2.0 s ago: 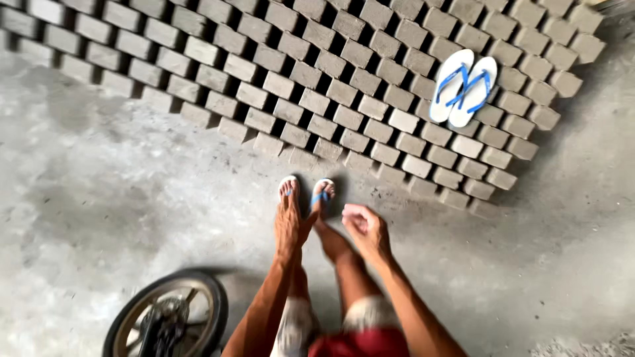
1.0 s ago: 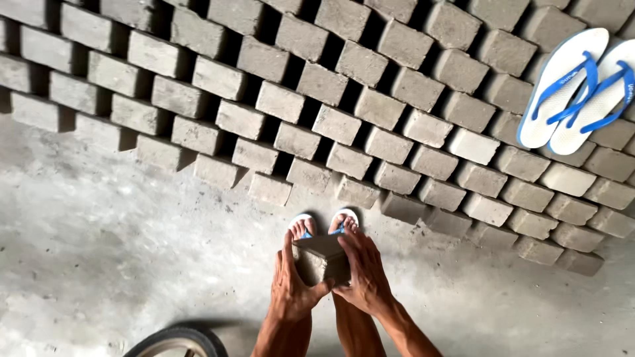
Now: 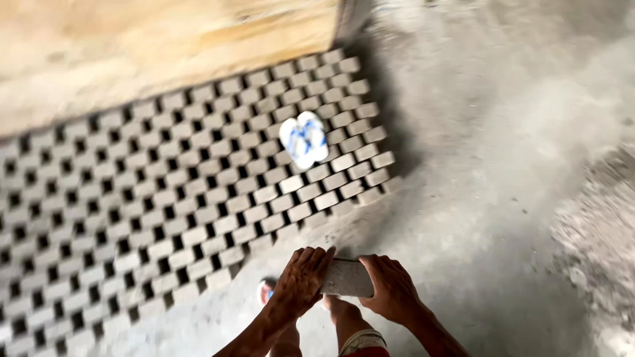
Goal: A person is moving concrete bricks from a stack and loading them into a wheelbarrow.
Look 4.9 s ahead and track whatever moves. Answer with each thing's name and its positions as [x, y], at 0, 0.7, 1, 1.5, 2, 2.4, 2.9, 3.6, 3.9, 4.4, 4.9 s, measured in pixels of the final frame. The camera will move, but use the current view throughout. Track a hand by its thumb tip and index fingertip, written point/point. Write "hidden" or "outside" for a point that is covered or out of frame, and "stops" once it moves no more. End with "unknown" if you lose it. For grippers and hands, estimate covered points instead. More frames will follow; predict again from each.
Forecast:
gray concrete brick: [344, 277] [607, 234] outside outside outside outside outside outside outside outside outside
left hand: [319, 288]/[333, 249] [573, 229]/[622, 211] [608, 172]/outside outside outside outside outside outside outside outside outside
right hand: [365, 297]/[360, 263] [607, 258]/outside outside outside outside outside outside outside outside outside outside

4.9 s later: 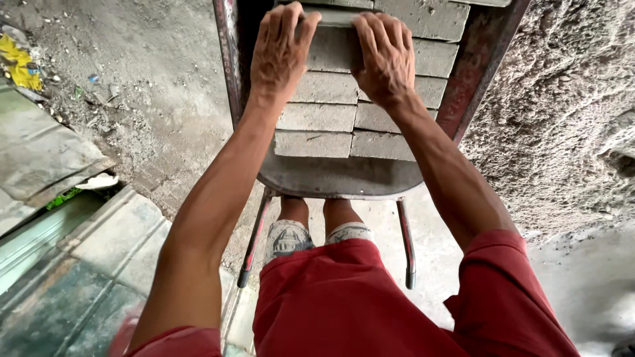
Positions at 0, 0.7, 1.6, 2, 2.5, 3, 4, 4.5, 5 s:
gray concrete brick: [332, 45] [326, 22] [321, 28] [319, 26] [328, 17] [328, 17] hidden hidden hidden
left hand: [287, 39]/[311, 13] [307, 31]/outside [290, 27]/[262, 17] [291, 29]/[261, 18] [401, 231]/[409, 227] outside outside outside outside
right hand: [357, 57]/[358, 17] [379, 44]/[402, 25] [365, 44]/[369, 41] [367, 41]/[372, 37] [425, 239]/[425, 222] outside outside outside outside

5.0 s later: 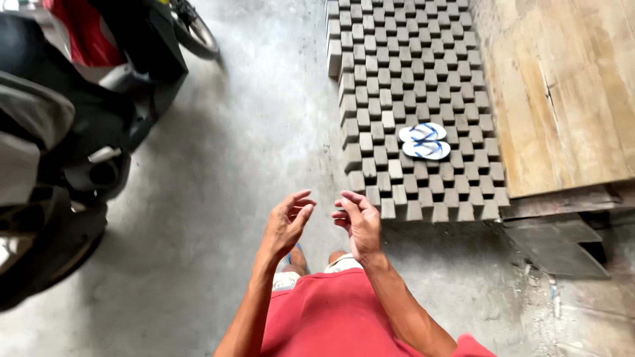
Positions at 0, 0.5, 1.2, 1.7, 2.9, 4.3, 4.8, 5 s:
gray concrete brick: hidden hidden hidden [345, 31] [333, 56] outside outside outside
left hand: [312, 207]/[311, 191] [301, 69]/[302, 62] outside [329, 28]/[338, 27] [331, 64]/[336, 49] outside outside outside
right hand: [344, 200]/[344, 193] [332, 68]/[334, 68] outside [340, 33]/[337, 40] [342, 65]/[337, 67] outside outside outside

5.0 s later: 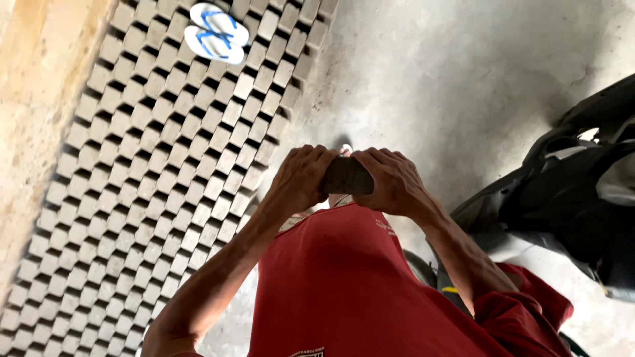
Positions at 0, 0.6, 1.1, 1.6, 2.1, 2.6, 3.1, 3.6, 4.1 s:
gray concrete brick: [345, 176] [421, 55] outside outside outside outside outside outside outside
left hand: [325, 196]/[335, 157] [398, 76]/[416, 33] outside outside outside outside outside outside outside
right hand: [357, 198]/[354, 157] [438, 70]/[437, 30] outside outside outside outside outside outside outside

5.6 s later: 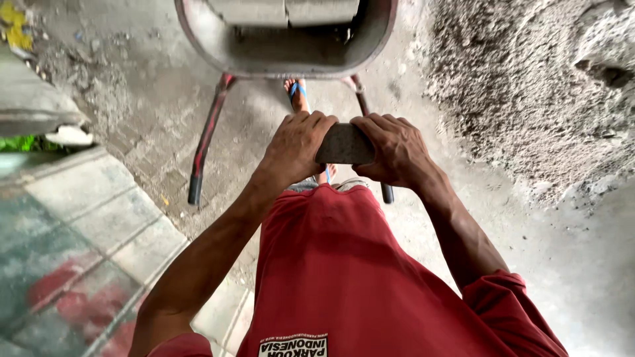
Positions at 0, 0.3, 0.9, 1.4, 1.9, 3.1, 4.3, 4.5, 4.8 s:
gray concrete brick: [343, 144] [339, 62] outside outside outside outside outside stops
left hand: [320, 165]/[334, 123] [314, 89]/[330, 41] outside outside outside outside outside outside outside
right hand: [359, 169]/[354, 125] [354, 81]/[351, 33] outside outside outside outside outside outside outside

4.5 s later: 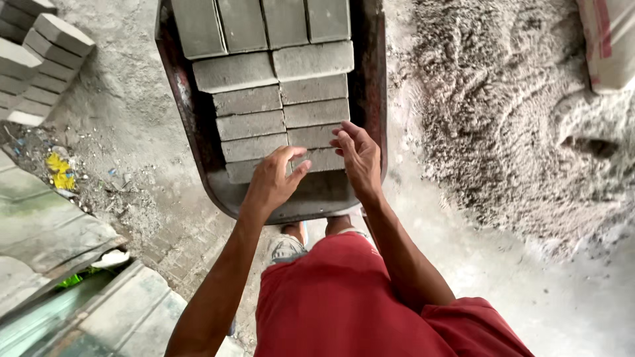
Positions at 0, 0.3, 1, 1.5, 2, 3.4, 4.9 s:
left hand: [310, 162]/[305, 154] [327, 248]/[327, 227] outside outside outside outside outside
right hand: [341, 132]/[342, 123] [363, 222]/[362, 206] outside outside outside outside outside

